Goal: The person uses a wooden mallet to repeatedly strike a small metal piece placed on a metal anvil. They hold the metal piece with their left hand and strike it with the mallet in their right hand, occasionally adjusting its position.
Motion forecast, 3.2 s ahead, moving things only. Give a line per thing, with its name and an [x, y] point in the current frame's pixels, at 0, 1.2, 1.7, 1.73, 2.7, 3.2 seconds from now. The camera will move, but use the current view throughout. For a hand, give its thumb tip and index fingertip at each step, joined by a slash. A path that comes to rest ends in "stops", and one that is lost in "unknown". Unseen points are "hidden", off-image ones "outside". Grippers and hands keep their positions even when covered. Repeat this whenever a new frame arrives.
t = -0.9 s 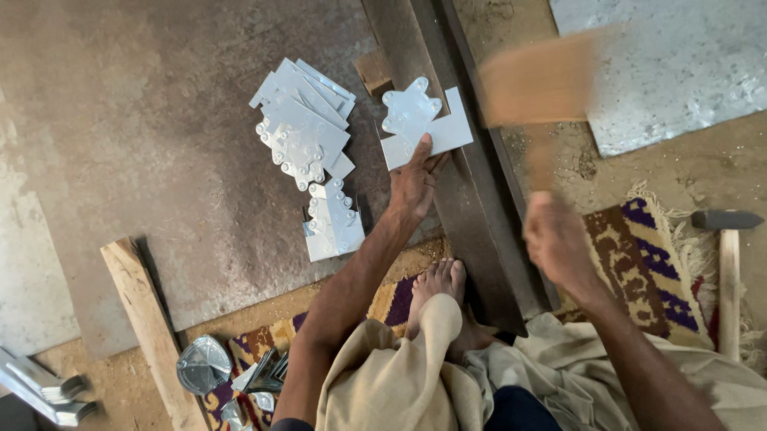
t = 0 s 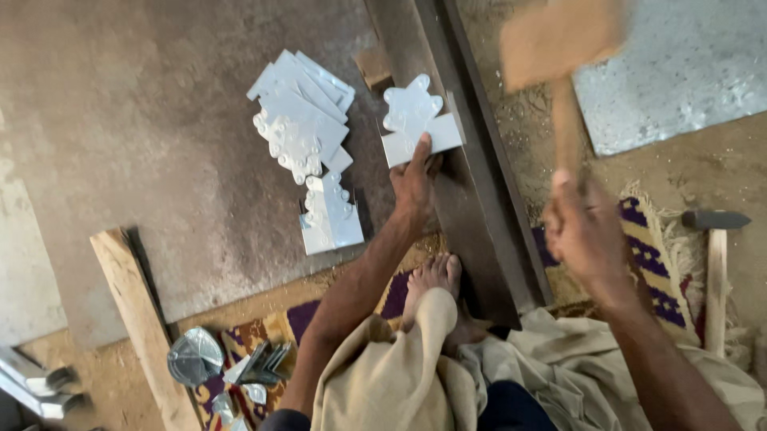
wooden mallet: [561, 48] [502, 99] [497, 110] [497, 109] [541, 87] [550, 42]
flower-shaped sheet metal piece: [417, 121] [418, 123] [418, 120] [417, 120] [453, 111] [453, 113]
left hand: [423, 141]/[421, 140] [422, 144]/[422, 146] [380, 140]/[403, 138] [374, 135]/[397, 134] [427, 114]/[428, 119] [429, 116]/[430, 121]
right hand: [561, 185]/[552, 202] [533, 179]/[528, 213] [518, 193]/[518, 226] [518, 193]/[518, 225] [548, 198]/[538, 227] [553, 179]/[542, 211]

